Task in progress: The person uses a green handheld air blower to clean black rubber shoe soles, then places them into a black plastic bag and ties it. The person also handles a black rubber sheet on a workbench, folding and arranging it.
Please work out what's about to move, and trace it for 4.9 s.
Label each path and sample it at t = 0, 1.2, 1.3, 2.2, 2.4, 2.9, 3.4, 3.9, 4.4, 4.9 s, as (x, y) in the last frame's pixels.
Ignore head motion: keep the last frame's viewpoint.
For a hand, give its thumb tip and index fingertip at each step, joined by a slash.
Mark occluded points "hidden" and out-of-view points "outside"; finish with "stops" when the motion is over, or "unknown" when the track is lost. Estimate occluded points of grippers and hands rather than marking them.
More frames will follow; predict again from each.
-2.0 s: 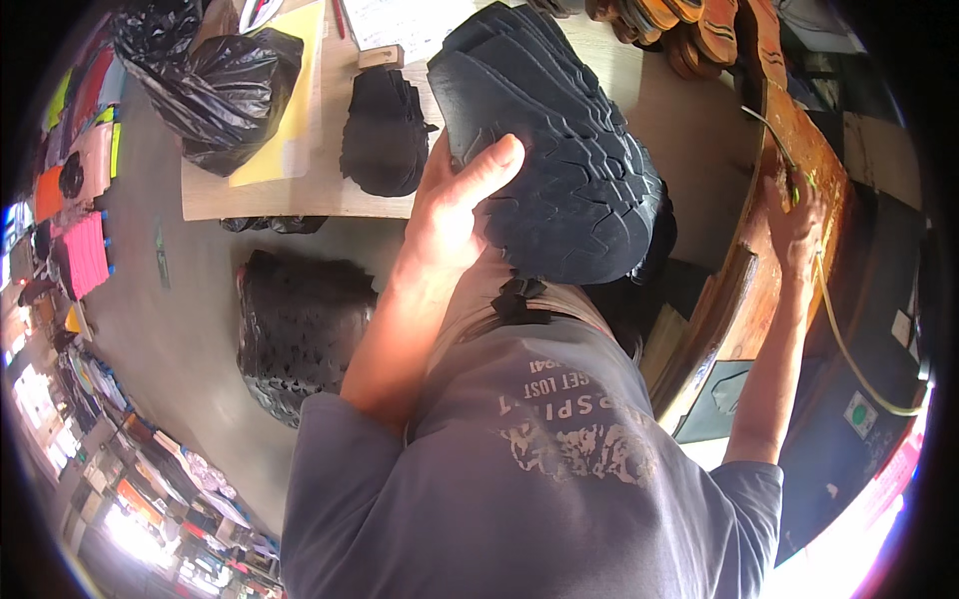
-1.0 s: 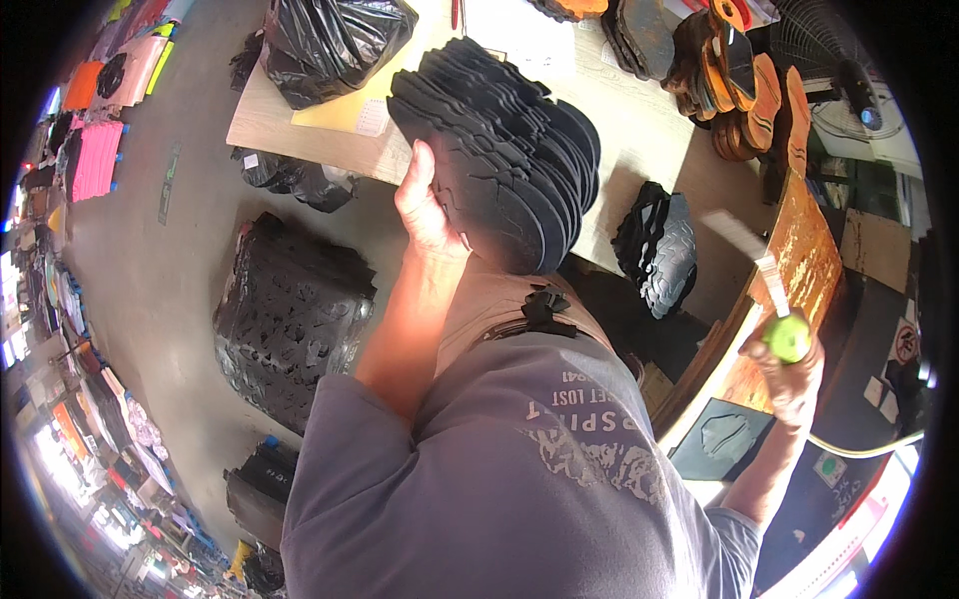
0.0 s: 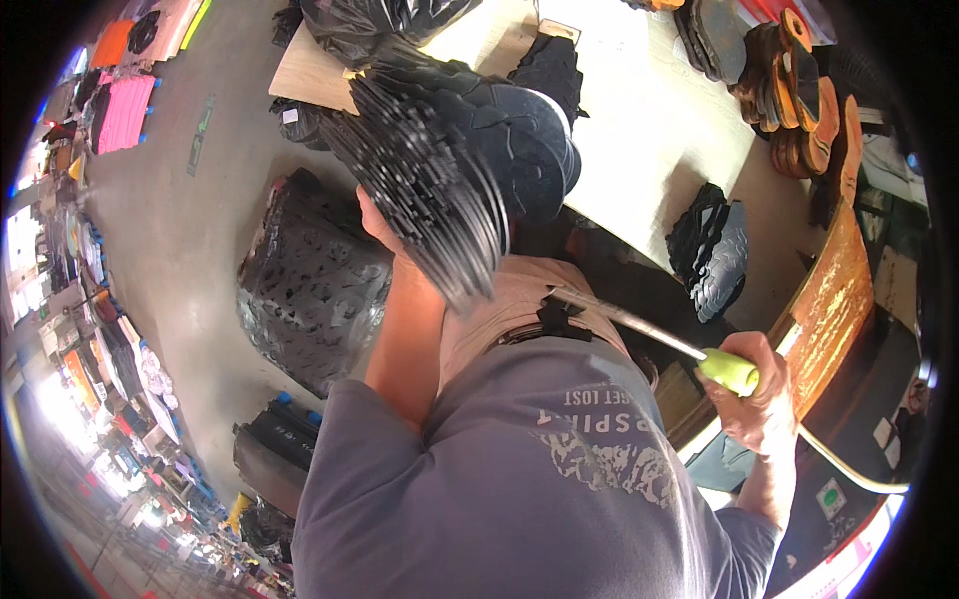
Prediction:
stack of black rubber soles: (450, 168) (463, 181) (470, 176) (495, 150) (516, 175) (522, 244) (584, 312) (559, 283) (485, 157) (499, 117)
green air blow gun: (727, 370) (744, 330) (755, 325) (722, 311) (756, 308) (747, 317) (787, 294) (772, 287) (715, 323) (707, 310)
left hand: (353, 181)/(401, 127) (364, 173)/(415, 131) (370, 169)/(420, 129) (431, 142)/(465, 124) (461, 172)/(487, 142) (485, 265)/(513, 210) (542, 354)/(601, 265) (521, 319)/(553, 259) (406, 159)/(447, 124) (412, 137)/(461, 96)
right hand: (708, 365)/(730, 339) (717, 334)/(738, 308) (716, 335)/(738, 312) (700, 325)/(715, 302) (727, 320)/(739, 297) (734, 334)/(741, 312) (782, 321)/(783, 286) (762, 316)/(763, 285) (694, 339)/(706, 315) (679, 314)/(699, 297)

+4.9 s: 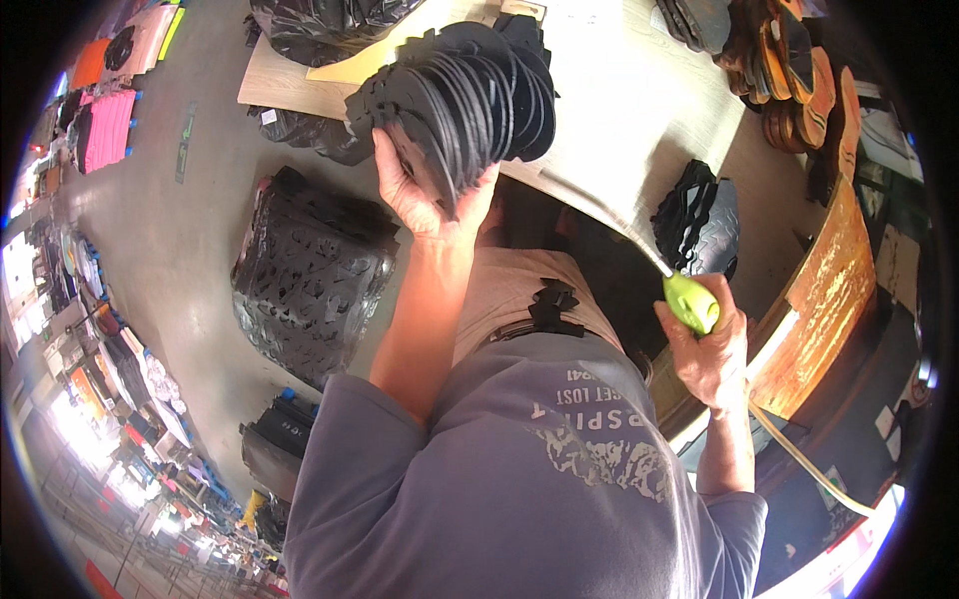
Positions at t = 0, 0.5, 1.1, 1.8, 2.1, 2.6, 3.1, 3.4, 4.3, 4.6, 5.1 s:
stack of black rubber soles: (454, 108) (443, 159) (464, 170) (522, 281) (500, 246) (461, 172) (438, 137) (464, 142) (470, 191) (484, 201) (489, 154)
green air blow gun: (691, 301) (704, 298) (701, 283) (715, 254) (752, 243) (719, 304) (686, 316) (727, 283) (696, 288) (697, 280) (721, 301)
left hand: (365, 140)/(412, 90) (333, 180)/(374, 114) (415, 171)/(437, 144) (490, 311)/(515, 244) (457, 280)/(491, 218) (369, 178)/(425, 134) (360, 140)/(393, 109) (410, 128)/(449, 105) (431, 188)/(455, 162) (444, 209)/(470, 176) (463, 127)/(485, 118)
right hand: (660, 306)/(682, 287) (676, 309)/(692, 286) (682, 298)/(696, 274) (714, 274)/(715, 249) (732, 268)/(731, 240) (694, 320)/(705, 298) (667, 319)/(687, 299) (687, 291)/(701, 272) (682, 305)/(688, 279) (693, 296)/(700, 270) (578, 210)/(613, 141)

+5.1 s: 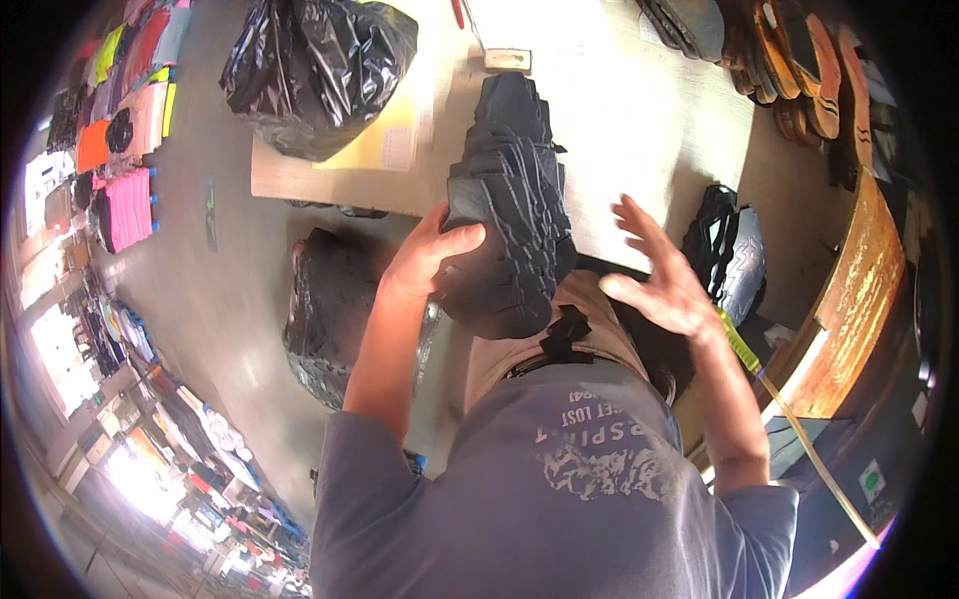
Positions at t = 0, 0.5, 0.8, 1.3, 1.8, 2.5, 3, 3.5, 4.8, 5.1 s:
stack of black rubber soles: (506, 237) (510, 147) (512, 143) stops
green air blow gun: (734, 338) (734, 338) (734, 338) (734, 338) (734, 338) (734, 338) (734, 338) (734, 338) (789, 394) (780, 373)
stack of black rubber soles: (728, 252) (728, 252) (728, 252) (728, 252) (724, 238) (724, 221) (731, 228) (716, 269) (595, 288) (512, 271)
left hand: (474, 229)/(495, 200) (512, 105)/(497, 97) (506, 97)/(464, 73) (471, 118)/(486, 91) (726, 252)/(678, 217) (726, 233)/(707, 207) (724, 241)/(705, 207) (699, 323)/(703, 247) (565, 316)/(593, 255) (458, 304)/(491, 247)
right hand: (598, 288)/(627, 194) (517, 146)/(570, 131) (521, 143)/(574, 119) (689, 256)/(709, 230) (728, 274)/(764, 236) (702, 267)/(728, 251) (710, 273)/(729, 254) (706, 319)/(732, 279) (762, 400)/(777, 395) (748, 377)/(766, 371)

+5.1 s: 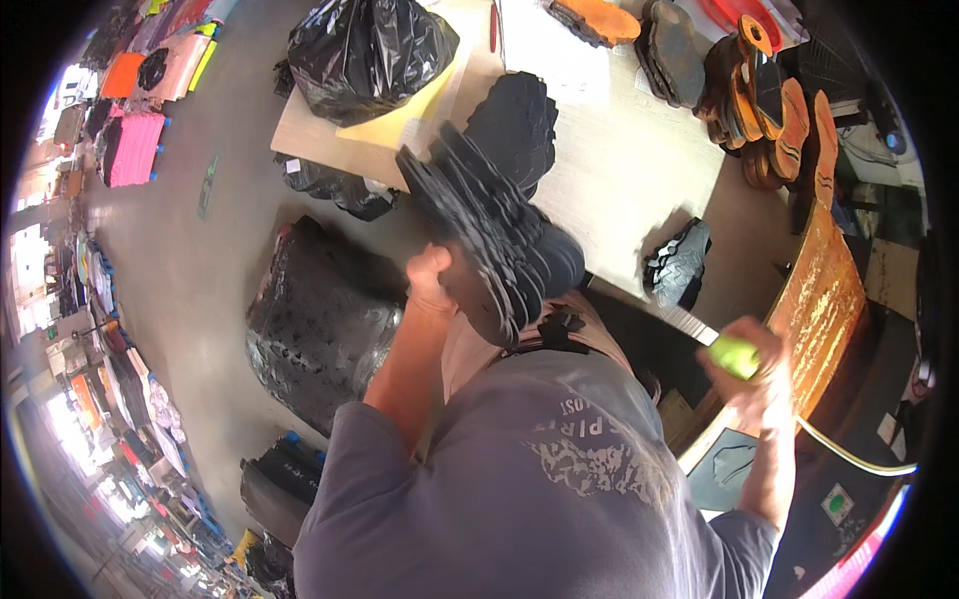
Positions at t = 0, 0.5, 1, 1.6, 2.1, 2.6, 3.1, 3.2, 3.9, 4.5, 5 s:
green air blow gun: (733, 355) (725, 336) (705, 283) (697, 278) (672, 337) (684, 337) (720, 317) (708, 323) (786, 294) (781, 284) (777, 336)
stack of black rubber soles: (491, 240) (448, 234) (487, 317) (449, 243) (422, 171) (418, 165) (432, 236) (450, 260) (539, 326) (534, 319) (519, 309)
left hand: (440, 255)/(477, 218) (398, 254)/(437, 205) (475, 347)/(504, 282) (415, 267)/(448, 207) (362, 181)/(386, 147) (358, 180)/(382, 142) (382, 263)/(420, 211) (396, 289)/(433, 234) (503, 367)/(515, 279) (502, 359)/(518, 283) (481, 343)/(504, 264)
right hand: (702, 356)/(719, 349) (698, 337)/(713, 331) (699, 308)/(714, 297) (671, 303)/(692, 299) (640, 330)/(655, 323) (642, 336)/(656, 326) (677, 332)/(689, 322) (679, 337)/(689, 325) (753, 316)/(761, 300) (741, 296)/(751, 284) (725, 345)/(741, 332)

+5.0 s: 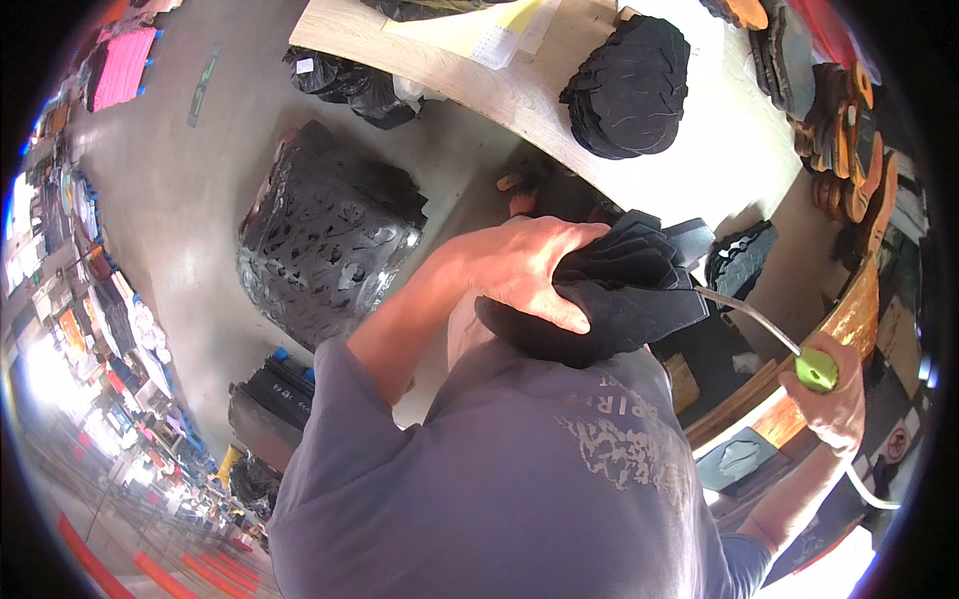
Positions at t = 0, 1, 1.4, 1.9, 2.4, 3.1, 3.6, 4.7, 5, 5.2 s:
green air blow gun: (815, 368) (768, 351) (751, 345) stops
stack of black rubber soles: (617, 292) (746, 253) (709, 266) (722, 171) (725, 178) (714, 168) (714, 174) (682, 133) stops
left hand: (574, 328)/(597, 230) (672, 190)/(683, 183) (664, 288)/(671, 244) (686, 194)/(704, 149) (678, 207)/(700, 150) (685, 197)/(705, 145) (698, 201)/(710, 149) (650, 189)/(632, 159) (687, 262)/(679, 234) (721, 267)/(703, 234)
right hand: (790, 378)/(806, 372) (747, 293)/(770, 226) (713, 298)/(704, 221) (720, 208)/(729, 134) (733, 176)/(745, 145) (705, 201)/(713, 146) (716, 202)/(719, 158) (683, 166)/(717, 137) (748, 253)/(764, 268) (741, 257)/(737, 269)

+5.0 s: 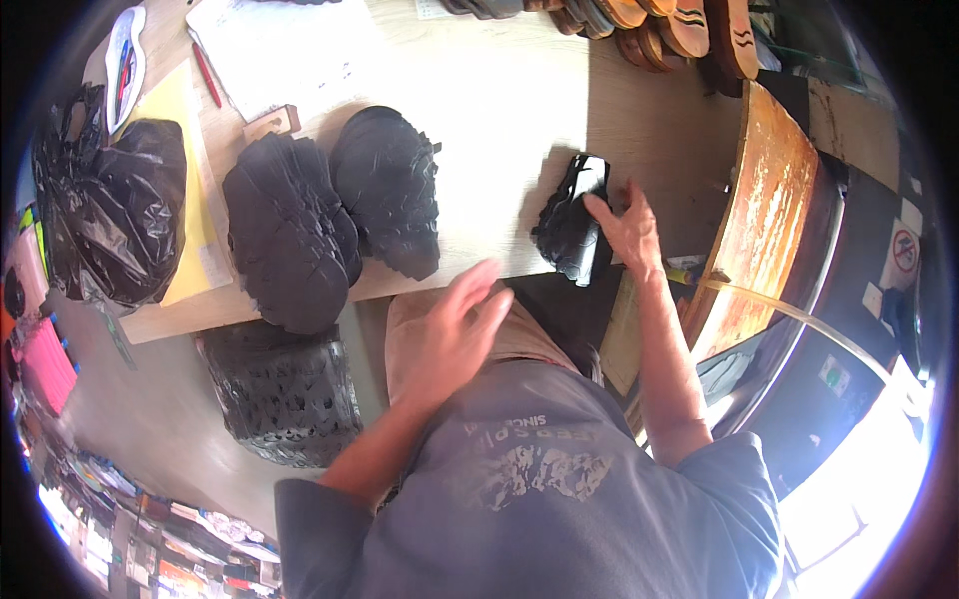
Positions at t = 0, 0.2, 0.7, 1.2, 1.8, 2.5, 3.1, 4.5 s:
green air blow gun: (677, 276) (677, 276) (677, 276) (677, 276) (677, 276) (619, 286) (535, 440) (533, 440)
stack of black rubber soles: (575, 219) (579, 218) (581, 215) (612, 190) (575, 174) (451, 406) (268, 455) (276, 476)
left hand: (499, 296)/(482, 260) (564, 236)/(529, 207) (553, 233)/(530, 209) (565, 231)/(550, 177) (541, 205)/(540, 158) (440, 375)/(440, 298) (278, 438)/(273, 378) (285, 455)/(277, 413)
right hand: (588, 193)/(626, 181) (584, 202)/(598, 203) (567, 218)/(588, 204) (627, 197)/(603, 150) (583, 139)/(572, 124) (617, 313)/(642, 286) (544, 435)/(548, 406) (544, 408)/(538, 406)

